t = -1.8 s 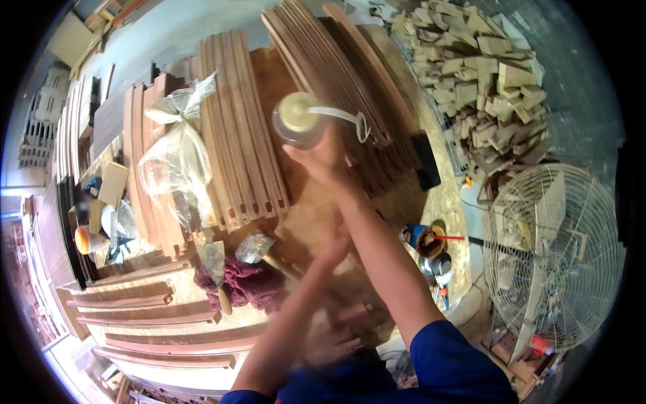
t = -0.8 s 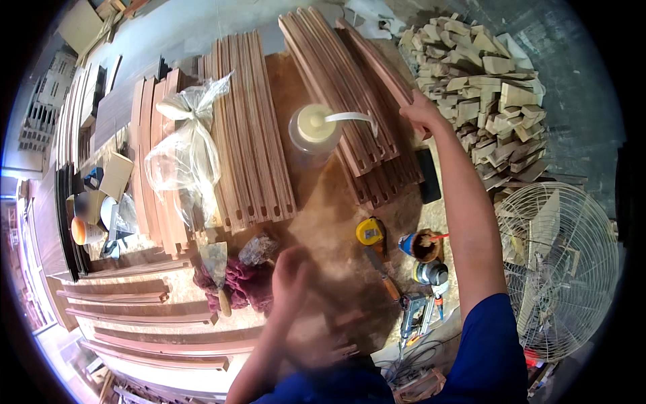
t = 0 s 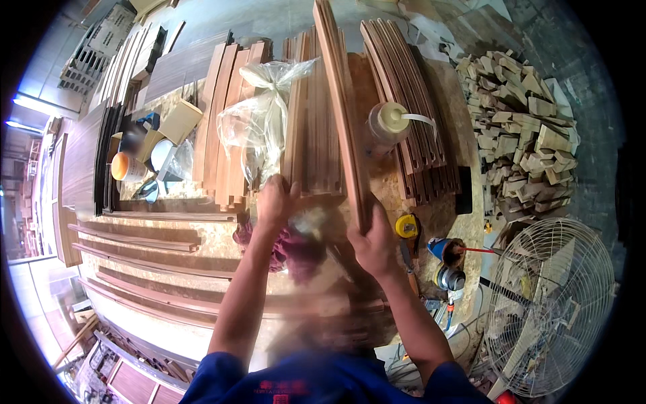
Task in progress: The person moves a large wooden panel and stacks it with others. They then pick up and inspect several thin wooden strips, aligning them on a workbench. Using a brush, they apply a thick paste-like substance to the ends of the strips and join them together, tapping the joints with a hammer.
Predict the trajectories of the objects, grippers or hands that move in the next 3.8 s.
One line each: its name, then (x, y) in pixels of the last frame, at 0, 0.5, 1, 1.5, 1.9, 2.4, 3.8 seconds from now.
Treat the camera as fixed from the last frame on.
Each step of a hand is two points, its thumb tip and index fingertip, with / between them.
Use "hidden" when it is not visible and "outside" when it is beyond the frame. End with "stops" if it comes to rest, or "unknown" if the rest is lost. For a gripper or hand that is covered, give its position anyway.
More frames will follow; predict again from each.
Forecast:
short grooved wooden strip: (341, 111) (327, 139) (358, 157) (343, 160) (220, 333) (208, 330) (224, 321)
short grooved wooden strip: (292, 116) (293, 157) (336, 146) (332, 166) (226, 334) (216, 334) (222, 328)
left hand: (298, 187)/(286, 188) (312, 257)/(298, 241) (345, 224)/(348, 229) (346, 259)/(359, 252) (238, 332)/(244, 315) (219, 331)/(218, 326) (223, 327)/(224, 316)
right hand: (353, 225)/(364, 203) (327, 222)/(350, 197) (353, 208)/(361, 203) (349, 221)/(367, 202) (313, 355)/(301, 333) (268, 348)/(249, 328) (278, 338)/(281, 332)

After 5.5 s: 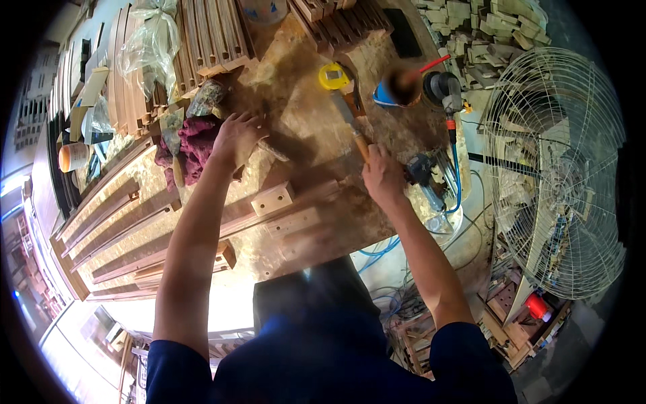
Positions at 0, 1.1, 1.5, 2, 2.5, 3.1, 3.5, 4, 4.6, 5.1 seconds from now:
hammer with wooden handle: (234, 119) (227, 105) stops
knife with wooden handle: (355, 131) (288, 106) stops
blue cup of paste: (398, 90) (307, 165) (276, 170) (287, 153) (304, 132) (305, 138) (301, 140) stops
red-handled brush caked with paste: (422, 70) (316, 128) (323, 152) (352, 166) (363, 134) (386, 131) (404, 133) (403, 127) (402, 188) (381, 196)
small wooden block with holes: (294, 223) (294, 223) (294, 223) (294, 223) (294, 223) (294, 223) (294, 223) (301, 228) (313, 235) (312, 253)
left hand: (252, 141)/(264, 132) (328, 182)/(294, 136) (302, 184)/(282, 146) (297, 167)/(282, 135) (314, 146)/(314, 115) (311, 148)/(312, 123) (311, 147)/(311, 124) (316, 202)/(315, 190) (309, 243)/(309, 225) (310, 266)/(313, 250)
right hand: (366, 166)/(371, 150) (306, 183)/(318, 142) (287, 161)/(297, 155) (314, 176)/(311, 166) (342, 140)/(343, 135) (358, 147)/(355, 140) (379, 153)/(377, 149) (418, 120)/(418, 127) (443, 168)/(433, 174) (408, 163)/(405, 174)

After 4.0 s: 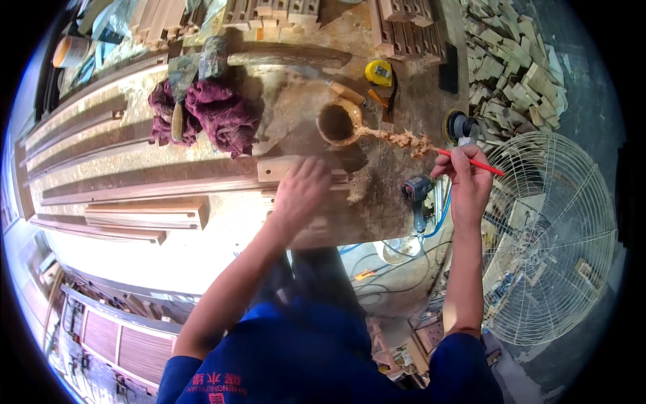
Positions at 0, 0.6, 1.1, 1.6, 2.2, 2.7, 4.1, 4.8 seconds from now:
red-handled brush caked with paste: (424, 147) (393, 197) (374, 196) (386, 201) (393, 215) (401, 232) (386, 207) (386, 203)
small wooden block with holes: (302, 207) (320, 218) (314, 235) (311, 230) (314, 206) (311, 199) (312, 204) (312, 204)
small wooden block with holes: (311, 226) (311, 226) (311, 226) (311, 226) (311, 226) (311, 226) (292, 235) (300, 243)
left hand: (321, 186)/(324, 174) (326, 227)/(335, 208) (324, 250)/(338, 234) (327, 245)/(336, 229) (327, 232)/(329, 205) (326, 225)/(331, 194) (321, 259)/(323, 228) (327, 269)/(333, 240)
right hand: (459, 149)/(452, 154) (451, 195)/(441, 198) (425, 180)/(419, 189) (443, 199)/(433, 207) (455, 234)/(448, 234) (454, 261)/(451, 254) (449, 200)/(440, 211) (449, 193)/(441, 204)

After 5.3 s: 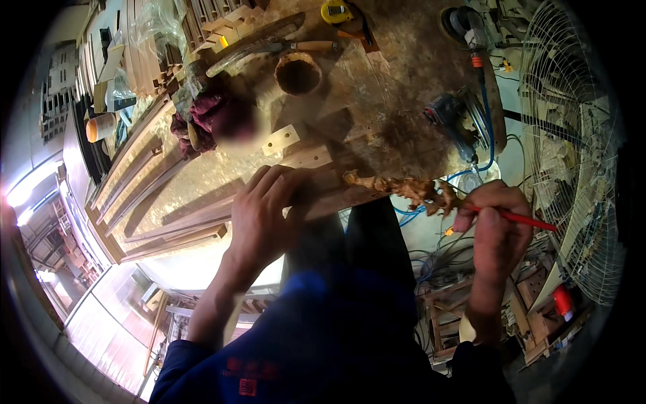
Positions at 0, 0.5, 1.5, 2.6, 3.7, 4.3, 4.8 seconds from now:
blue cup of paste: (299, 74) (299, 74) (299, 74) (193, 249) (166, 263) (179, 268) (181, 268)
red-handled brush caked with paste: (442, 197) (437, 199) (457, 142) (185, 265) (141, 228) (153, 236) (149, 221)
small wooden block with holes: (315, 184) (320, 189) (329, 181) hidden hidden hidden hidden
left hand: (309, 197)/(308, 175) (312, 200)/(313, 178) (332, 143)/(329, 131) (221, 244)/(191, 234) (181, 261)/(172, 254) (194, 267)/(187, 260) (194, 266)/(189, 260)
right hand: (486, 211)/(482, 202) (471, 218)/(470, 201) (489, 145)/(484, 144) (185, 264)/(181, 263) (129, 224)/(133, 224) (152, 235)/(151, 236) (149, 222)/(149, 220)

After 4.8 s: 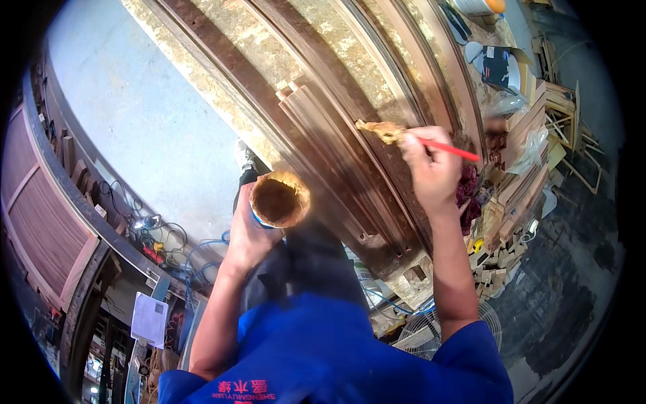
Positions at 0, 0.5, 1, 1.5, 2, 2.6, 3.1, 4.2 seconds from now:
blue cup of paste: (280, 200) (293, 200) (211, 116) (71, 29) hidden hidden hidden hidden
red-handled brush caked with paste: (409, 137) (431, 128) (249, 105) hidden hidden hidden hidden hidden
long grooved wooden rail: (318, 86) (318, 86) (318, 86) (318, 86) (318, 86) (318, 86) (303, 105) (333, 101)
left hand: (293, 220)/(269, 180) (305, 220)/(282, 178) (228, 151)/(199, 96) (82, 46)/(80, 29) unknown
right hand: (409, 138)/(410, 136) (443, 124)/(441, 125) (249, 107)/(240, 83) unknown

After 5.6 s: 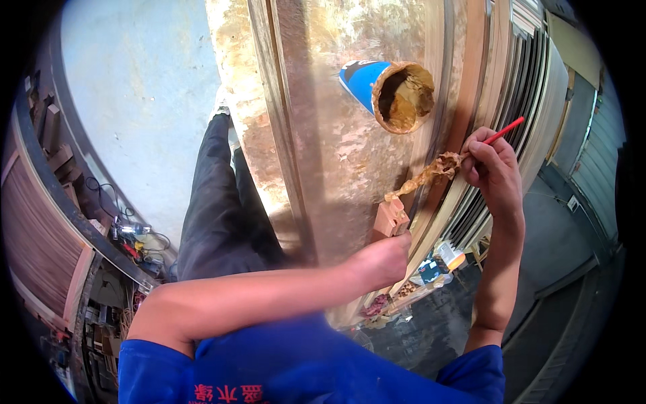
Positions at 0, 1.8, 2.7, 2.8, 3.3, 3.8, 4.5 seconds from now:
blue cup of paste: (391, 93) (391, 93) (391, 93) (353, 57) (346, 312) (324, 366) (347, 345)
red-handled brush caked with paste: (456, 162) (462, 168) (443, 297) (406, 319) (328, 372) (317, 373) (335, 350)
long grooved wooden rail: (387, 252) (391, 253) (331, 238) stops
left hand: (382, 265)/(379, 260) (381, 269)/(381, 264) (303, 96)/(329, 37) (295, 41)/outside (315, 288)/(349, 279) (310, 354)/(326, 353) (336, 338)/(345, 332)
right hand: (475, 140)/(474, 147) (480, 144)/(478, 155) (456, 312)/(453, 310) (416, 327)/(413, 327) (327, 375)/(328, 371) (318, 371)/(321, 372) (337, 354)/(335, 352)

